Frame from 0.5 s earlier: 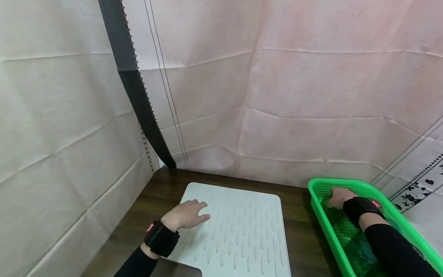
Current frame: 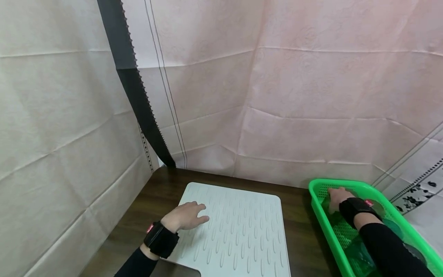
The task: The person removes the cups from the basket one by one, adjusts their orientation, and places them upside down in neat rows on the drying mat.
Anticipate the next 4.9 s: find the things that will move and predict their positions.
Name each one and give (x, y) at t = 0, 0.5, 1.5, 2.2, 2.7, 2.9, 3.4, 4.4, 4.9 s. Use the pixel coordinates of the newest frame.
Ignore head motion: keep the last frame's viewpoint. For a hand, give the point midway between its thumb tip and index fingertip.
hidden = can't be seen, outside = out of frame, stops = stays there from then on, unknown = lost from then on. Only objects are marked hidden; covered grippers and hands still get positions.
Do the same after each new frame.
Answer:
amber translucent cup: hidden (330, 204) (301, 200) (253, 216) (245, 220) (244, 220) (233, 212) (202, 184) (198, 184)
left hand: (206, 214) (206, 216) (219, 215) (237, 218) (238, 222) (238, 223) (229, 214) (201, 185) (197, 185)

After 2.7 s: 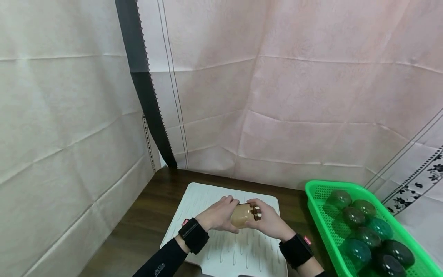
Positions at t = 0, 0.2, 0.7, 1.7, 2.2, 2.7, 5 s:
amber translucent cup: (245, 215) (245, 215) (234, 208) (203, 184) (200, 184) stops
left hand: (238, 218) (238, 219) (230, 211) (202, 184) (198, 185) (192, 180) (216, 228)
right hand: (243, 212) (241, 213) (248, 215) (266, 229) (267, 230) (275, 226) unknown

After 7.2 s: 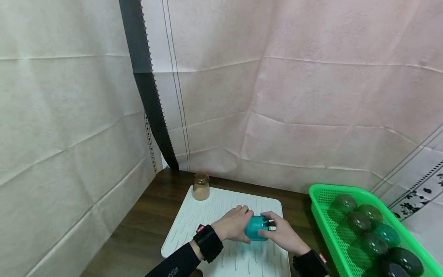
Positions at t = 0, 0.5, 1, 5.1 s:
teal translucent cup: (259, 228) (258, 225) (242, 197) (237, 196)
dark gray translucent cup: (394, 271) (394, 271) (394, 271) (366, 233)
left hand: (251, 230) (250, 226) (241, 197) (220, 229)
right hand: (257, 222) (259, 221) (269, 235) (367, 232)

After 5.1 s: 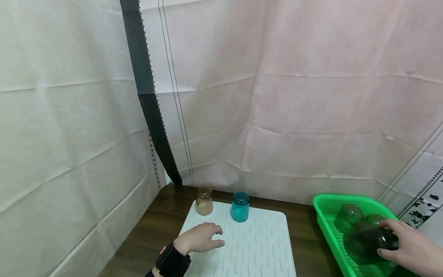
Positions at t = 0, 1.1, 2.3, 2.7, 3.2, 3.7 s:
dark gray translucent cup: (371, 242) (272, 245) (268, 243) (268, 240) (275, 230) (274, 216)
left hand: (223, 241) (262, 244) (260, 246) (250, 241) (225, 241) (219, 243)
right hand: (373, 241) (278, 240) (268, 237) (269, 235) (274, 225) (272, 209)

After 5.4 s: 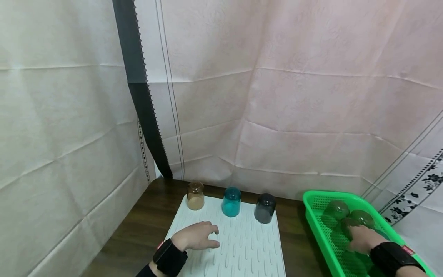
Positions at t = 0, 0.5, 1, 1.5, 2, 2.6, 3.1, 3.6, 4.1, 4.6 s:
pink translucent cup: hidden hidden (353, 251) (343, 223) (304, 227) (259, 240) (252, 243) (251, 245) (227, 219) (200, 212)
left hand: (218, 241) (217, 242) (218, 243) (218, 242) (223, 240) (235, 243) (242, 245) (242, 247) (224, 222) (201, 212)

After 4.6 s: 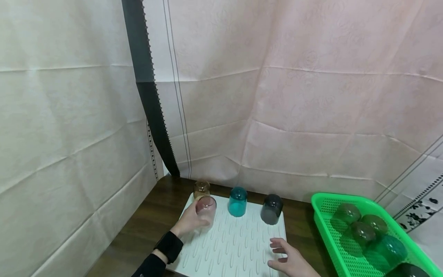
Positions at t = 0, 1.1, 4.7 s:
pink translucent cup: (206, 211) (195, 211) (195, 211)
left hand: (206, 211) (195, 210) (228, 248)

